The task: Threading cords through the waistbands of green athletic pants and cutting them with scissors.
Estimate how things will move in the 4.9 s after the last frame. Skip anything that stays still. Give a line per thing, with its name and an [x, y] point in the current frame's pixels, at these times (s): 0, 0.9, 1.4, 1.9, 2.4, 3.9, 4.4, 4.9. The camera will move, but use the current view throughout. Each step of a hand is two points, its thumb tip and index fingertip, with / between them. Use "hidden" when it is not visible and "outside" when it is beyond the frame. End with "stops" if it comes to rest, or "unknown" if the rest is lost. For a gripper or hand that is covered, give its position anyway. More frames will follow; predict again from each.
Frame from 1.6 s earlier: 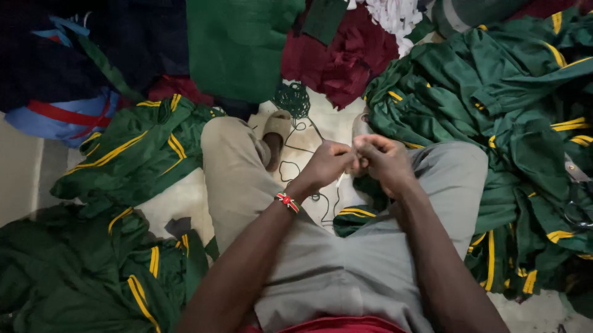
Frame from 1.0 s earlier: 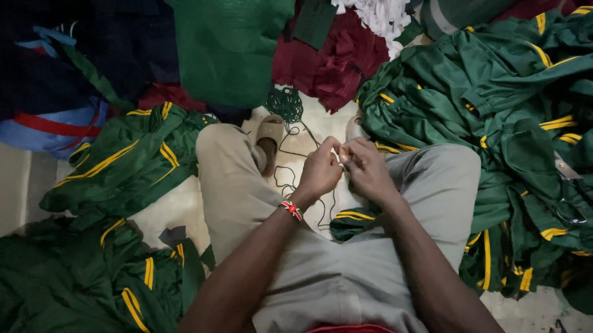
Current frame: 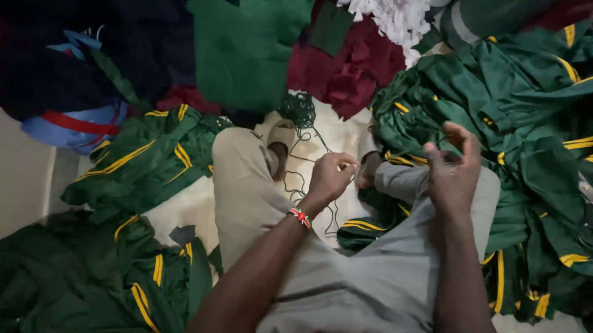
green athletic pants with yellow stripes: [542, 104] [542, 104] outside outside [405, 151] [350, 203] [345, 210] [351, 219]
dark green cord: [302, 143] [359, 94] [340, 83] [341, 151] [321, 186] [293, 127] [292, 132] [295, 142]
thin white threading needle: [347, 166] hidden hidden [403, 117] [419, 91] [465, 134] [370, 156] [361, 176]
left hand: [353, 167]/[358, 163] [563, 120]/[569, 82] [491, 7]/[484, 23] outside [375, 143]/[369, 101] [308, 158]/[317, 146] [319, 185]/[348, 154] [330, 200]/[364, 170]
right hand: [427, 144]/[449, 126] [418, 135]/[419, 125] [380, 145]/[382, 146] [414, 118]/[404, 137] [399, 117]/[389, 128] [434, 142]/[445, 159] [386, 159]/[393, 182] [372, 176]/[387, 191]

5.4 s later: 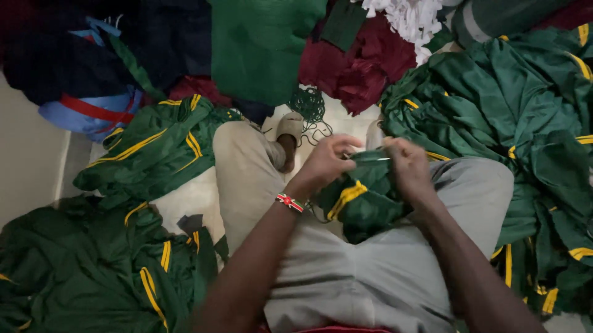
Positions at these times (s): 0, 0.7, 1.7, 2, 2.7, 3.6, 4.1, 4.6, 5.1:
green athletic pants with yellow stripes: [366, 194] [373, 179] [365, 180] [376, 159] [367, 180] [386, 171] [370, 181] [373, 179] [374, 176]
left hand: [353, 167]/[364, 144] [365, 154]/[370, 149] [390, 148]/[374, 141] [355, 129]/[341, 132] [356, 161]/[365, 139] [362, 160]/[371, 146] [376, 149]/[375, 147] [378, 160]/[379, 159] [385, 153]/[367, 162]
right hand: [386, 138]/[386, 156] [388, 138]/[385, 145] [383, 126]/[377, 144] [438, 145]/[418, 125] [370, 152]/[374, 145] [412, 134]/[419, 139] [380, 143]/[382, 134] [399, 147]/[403, 156] [421, 130]/[375, 147]

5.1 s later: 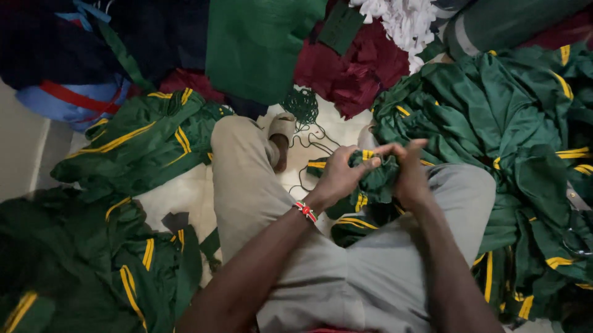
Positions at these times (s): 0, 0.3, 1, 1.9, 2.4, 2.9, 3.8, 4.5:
green athletic pants with yellow stripes: [369, 183] [372, 174] [374, 159] [362, 185] [364, 177] [362, 197] [376, 161] [359, 188]
dark green cord: [308, 125] [306, 117] [306, 112] [305, 116] [306, 118] [312, 122] [300, 122] [303, 118]
left hand: [382, 161]/[363, 169] [363, 143]/[353, 147] [389, 122]/[381, 151] [370, 162]/[374, 155] [348, 167]/[364, 155] [376, 172]/[377, 171] [353, 151]/[347, 178] [375, 158]/[374, 156]
right hand: [417, 140]/[372, 155] [419, 153]/[418, 158] [385, 172]/[396, 97] [374, 146]/[370, 138] [392, 148]/[398, 150] [374, 147]/[382, 156] [430, 142]/[434, 133] [362, 154]/[372, 137]

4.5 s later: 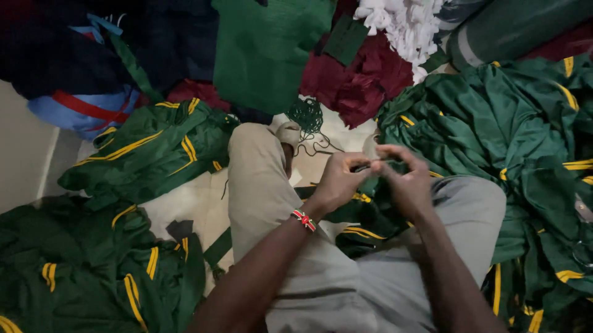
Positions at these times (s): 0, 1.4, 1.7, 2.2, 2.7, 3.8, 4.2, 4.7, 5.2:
green athletic pants with yellow stripes: [366, 199] [369, 194] [369, 201] [366, 207] [374, 187] [375, 181] [371, 180] [370, 193] [367, 198]
dark green cord: [310, 130] [314, 128] [316, 129] [318, 130] [315, 127] [307, 118] [308, 117] [314, 124] [316, 126]
left hand: [383, 169]/[381, 167] [370, 174]/[366, 174] [366, 183]/[364, 184] [368, 185]/[365, 190] [375, 154]/[362, 160] [378, 144]/[378, 140] [341, 155]/[355, 150] [370, 164]/[371, 164] [371, 165]/[377, 156]
right hand: [369, 165]/[379, 148] [392, 162]/[394, 169] [390, 169]/[391, 176] [378, 159]/[380, 175] [407, 153]/[410, 161] [400, 140]/[406, 143] [397, 156]/[403, 151] [390, 174]/[390, 169] [371, 165]/[377, 155]

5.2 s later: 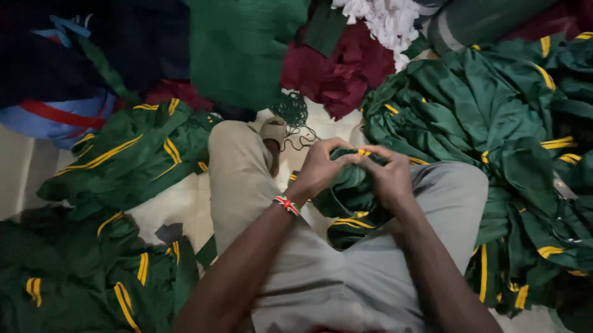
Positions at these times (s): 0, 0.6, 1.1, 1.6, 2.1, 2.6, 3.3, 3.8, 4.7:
green athletic pants with yellow stripes: [350, 190] [344, 194] [342, 197] [346, 192] [348, 196] [344, 155] [326, 177] [339, 187] [355, 185]
left hand: [352, 157]/[357, 147] [352, 163]/[352, 160] [352, 170]/[353, 167] [346, 161]/[349, 165] [356, 153]/[356, 157] [357, 130]/[343, 112] [328, 115]/[344, 144] [350, 149]/[334, 135] [355, 158]/[356, 154]
right hand: [352, 157]/[357, 146] [350, 166]/[356, 153] [349, 165]/[350, 152] [361, 159]/[365, 160] [358, 156]/[360, 161] [367, 136]/[366, 137] [374, 123]/[357, 127] [352, 139]/[345, 146] [384, 135]/[373, 139]

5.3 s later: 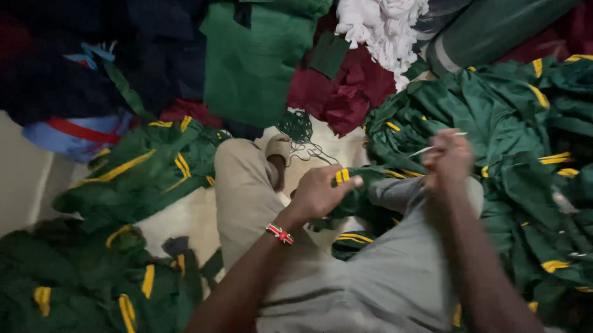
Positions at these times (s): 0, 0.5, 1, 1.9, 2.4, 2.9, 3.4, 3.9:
green athletic pants with yellow stripes: [357, 194] [296, 172] [349, 185] [363, 193] [358, 186] [328, 165] [360, 189] [401, 170]
dark green cord: [300, 137] [330, 176] [299, 139] [292, 133] [289, 124] [341, 218] [300, 160] [355, 172]
left hand: [360, 179]/[335, 188] [268, 130]/[265, 139] [359, 178]/[367, 174] [349, 161]/[349, 161] [359, 170]/[355, 128] [303, 116]/[311, 123] [288, 115]/[289, 121] [385, 105]/[396, 106]
right hand: [444, 133]/[444, 135] [506, 138]/[498, 142] [370, 163]/[389, 165] [401, 168]/[421, 171] [390, 154]/[399, 159] [356, 173]/[361, 169] [451, 242]/[450, 212] [427, 180]/[448, 177]

